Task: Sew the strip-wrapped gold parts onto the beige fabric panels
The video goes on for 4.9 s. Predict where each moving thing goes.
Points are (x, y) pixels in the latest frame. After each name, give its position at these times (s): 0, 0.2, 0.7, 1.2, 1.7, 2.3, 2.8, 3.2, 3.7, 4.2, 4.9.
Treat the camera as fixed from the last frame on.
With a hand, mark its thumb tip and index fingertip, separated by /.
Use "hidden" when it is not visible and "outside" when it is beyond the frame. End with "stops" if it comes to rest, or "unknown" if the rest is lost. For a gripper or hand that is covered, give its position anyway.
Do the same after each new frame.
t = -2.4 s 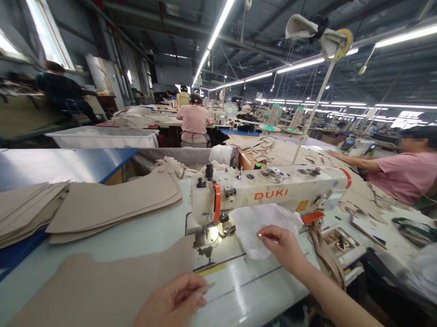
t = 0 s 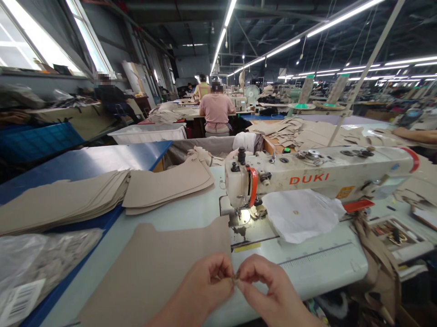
beige fabric panel: (158, 269) (158, 269) (158, 269) (158, 269) (163, 268) (169, 278) (169, 280) (171, 277) stops
small gold ring: (235, 280) (237, 274) (239, 266) (240, 265) (243, 245) hidden hidden hidden hidden hidden hidden
short beige fabric strip: (233, 277) (239, 271) (236, 265) (235, 266) (237, 247) (228, 225) stops
left hand: (231, 286)/(229, 284) (234, 282)/(229, 281) (239, 271)/(230, 269) (233, 271)/(227, 271) (220, 236)/(221, 228) (225, 236)/(227, 234) (227, 231)/(230, 238) (226, 231)/(230, 239) (228, 231)/(230, 238) stops
right hand: (242, 288)/(243, 289) (246, 280)/(246, 286) (242, 271)/(245, 278) (241, 268)/(240, 275) (244, 250)/(244, 254) (231, 234)/(231, 237) (235, 231)/(233, 237) (244, 262)/(239, 258) (232, 247)/(231, 247) stops

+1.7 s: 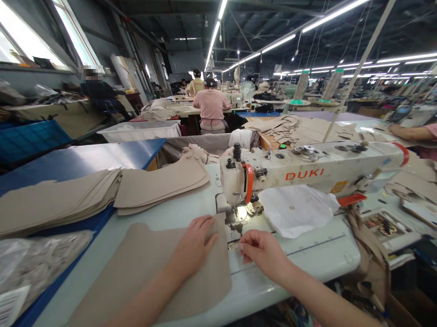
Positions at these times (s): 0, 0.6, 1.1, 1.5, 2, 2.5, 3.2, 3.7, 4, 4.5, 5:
beige fabric panel: (157, 269) (164, 279) (164, 281) (165, 278) (166, 276) (167, 275) (167, 276) (166, 277) (171, 272) (187, 249) (189, 243)
short beige fabric strip: (234, 244) (224, 223) (225, 222) (225, 222) (226, 223) (227, 224) (227, 224) (226, 224) (227, 221) (238, 212) (237, 211)
left hand: (216, 235)/(217, 226) (222, 234)/(224, 232) (223, 229)/(226, 236) (223, 229)/(226, 237) (224, 229)/(227, 235) (226, 229)/(228, 236) (226, 230)/(228, 236) (225, 231)/(229, 233) (229, 229)/(232, 231) (237, 216)/(239, 218) (236, 212)/(237, 218)
right hand: (241, 247)/(240, 252) (228, 232)/(227, 235) (232, 229)/(230, 234) (240, 259)/(235, 255) (228, 245)/(228, 244) (229, 245)/(228, 246) (229, 245)/(228, 243) (229, 247)/(228, 244) (231, 244)/(230, 241) (239, 227)/(238, 225) (240, 223)/(239, 224)

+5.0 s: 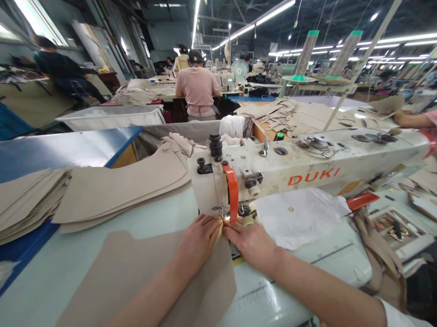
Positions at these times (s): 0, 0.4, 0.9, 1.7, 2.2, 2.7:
beige fabric panel: (153, 277) (151, 286) (148, 287) (149, 276) (147, 279) (138, 297)
short beige fabric strip: (225, 220) (223, 222) (224, 225) (223, 222) (223, 223) (219, 236)
left hand: (223, 224)/(224, 228) (223, 224)/(225, 227) (217, 234)/(227, 228) (217, 232)/(226, 225) (218, 231)/(225, 225) (211, 248)/(220, 237)
right hand: (228, 235)/(227, 235) (228, 237)/(225, 237) (226, 245)/(226, 245) (225, 242)/(227, 243) (226, 242)/(226, 241) (220, 264)/(222, 262)

